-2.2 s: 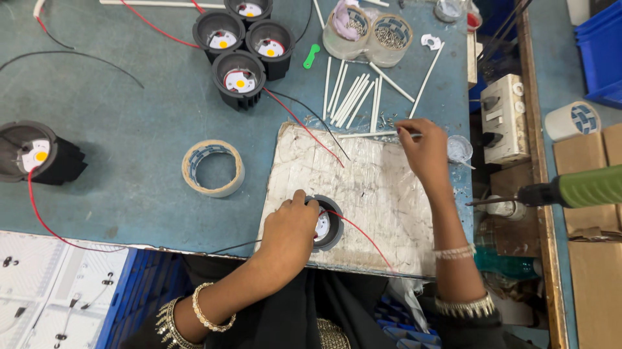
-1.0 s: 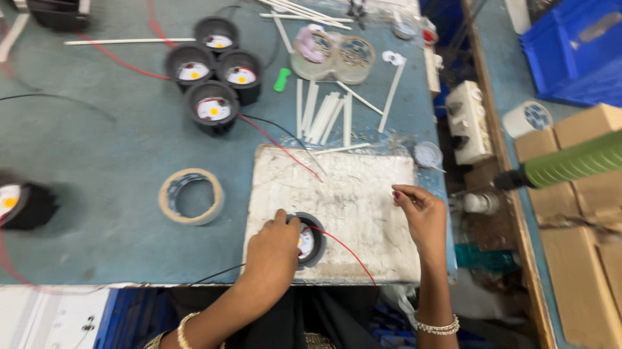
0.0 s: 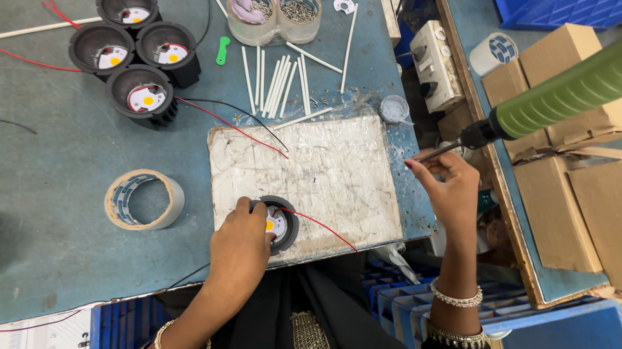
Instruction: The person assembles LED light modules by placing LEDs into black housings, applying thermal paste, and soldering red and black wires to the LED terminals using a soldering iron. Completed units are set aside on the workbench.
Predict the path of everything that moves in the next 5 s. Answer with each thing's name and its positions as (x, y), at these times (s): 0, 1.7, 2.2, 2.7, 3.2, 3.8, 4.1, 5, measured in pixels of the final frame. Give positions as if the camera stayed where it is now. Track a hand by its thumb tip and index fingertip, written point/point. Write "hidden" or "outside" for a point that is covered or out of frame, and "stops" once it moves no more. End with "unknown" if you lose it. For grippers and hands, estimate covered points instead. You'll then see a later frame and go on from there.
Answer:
green electric screwdriver: (546, 105) (525, 112) (451, 163) (406, 174) (395, 181) (436, 156) (498, 177) (506, 183)
left hand: (272, 237)/(262, 212) (268, 237)/(268, 215) (268, 236)/(269, 216) (273, 233)/(271, 217) (273, 232)/(271, 216) (274, 233)/(273, 216) (310, 132)/(311, 127) (323, 100)/(322, 98)
right hand: (410, 164)/(414, 159) (574, 87)/(562, 67) (528, 146)/(462, 128) (487, 202)/(363, 169) (454, 222)/(346, 173) (519, 170)/(423, 138) outside/(521, 159) (600, 217)/(497, 171)

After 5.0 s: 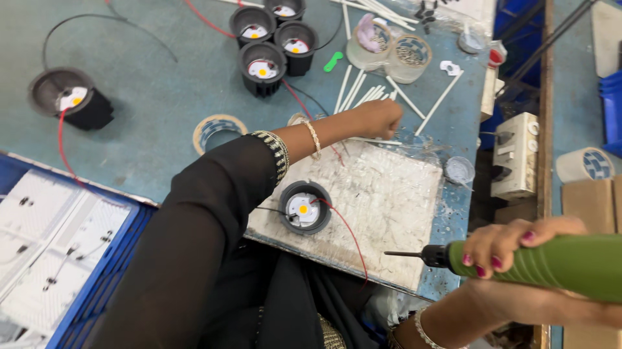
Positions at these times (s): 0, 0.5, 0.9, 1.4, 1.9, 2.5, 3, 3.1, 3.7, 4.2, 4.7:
green electric screwdriver: (535, 263) (489, 233) (412, 205) (380, 191) (331, 172) (305, 168) (274, 163) (274, 156) (320, 165) (310, 155) (289, 137)
left hand: (389, 133)/(389, 131) (315, 209)/(315, 194) (304, 214)/(307, 193) (295, 213)/(304, 193) (266, 268)/(271, 219) (304, 246)/(292, 182) (303, 235)/(298, 186) (304, 234)/(298, 185) (306, 238)/(299, 187) (304, 234)/(298, 186) (303, 233)/(300, 184)
right hand: outside/(529, 247) (553, 263)/(552, 263) (497, 226)/(504, 243) (534, 234)/(471, 188) (495, 241)/(386, 186) (443, 251)/(358, 190) (417, 231)/(337, 182) (430, 218)/(341, 178) (466, 233)/(387, 182) (426, 226)/(393, 173) (369, 190)/(368, 176)

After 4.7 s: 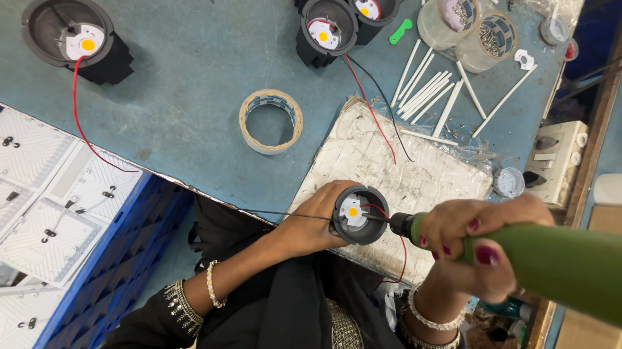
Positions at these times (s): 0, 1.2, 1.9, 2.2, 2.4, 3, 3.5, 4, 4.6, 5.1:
black LED housing with wires: (360, 214) (392, 212) (377, 204) (369, 189) (372, 193) (375, 198) (373, 192) (369, 197) (366, 200) (351, 192)
green electric screwdriver: (520, 257) outside stops
left hand: (352, 242)/(357, 187) (376, 256)/(406, 184) (358, 203)/(367, 162) (345, 180)/(359, 155) (348, 184)/(363, 158) (358, 197)/(367, 160) (364, 211)/(358, 155) (348, 159)/(369, 155) (341, 155)/(364, 154) (333, 148)/(349, 145)
right hand: (498, 257)/(484, 225) (400, 219)/(403, 192) (539, 278)/(533, 260) (427, 259)/(416, 249) (401, 247)/(394, 246) (391, 216)/(383, 220) (396, 193)/(399, 191) (386, 198)/(387, 192) (380, 203)/(383, 196) (401, 220)/(395, 197)

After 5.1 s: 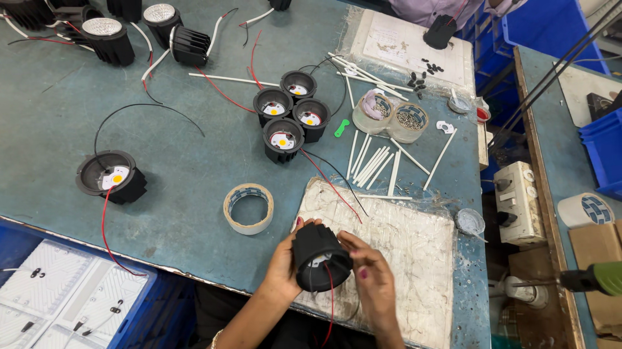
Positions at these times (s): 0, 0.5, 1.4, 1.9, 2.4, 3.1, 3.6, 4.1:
black LED housing with wires: (321, 258) (345, 277) (360, 295) (340, 270) (327, 268) (320, 273) (317, 259) (321, 258)
left hand: (300, 225)/(314, 220) (257, 187)/(273, 191) (132, 117)/(149, 129) (307, 244)/(331, 247) (300, 236)/(325, 229) (299, 227)/(322, 230) (297, 220)/(326, 233) (307, 223)/(332, 236)
right hand: (356, 267)/(348, 249) (366, 262)/(357, 249) (385, 273)/(376, 261) (361, 259)/(358, 247) (328, 265)/(341, 238) (335, 262)/(332, 247) (350, 274)/(338, 249) (448, 283)/(434, 277)

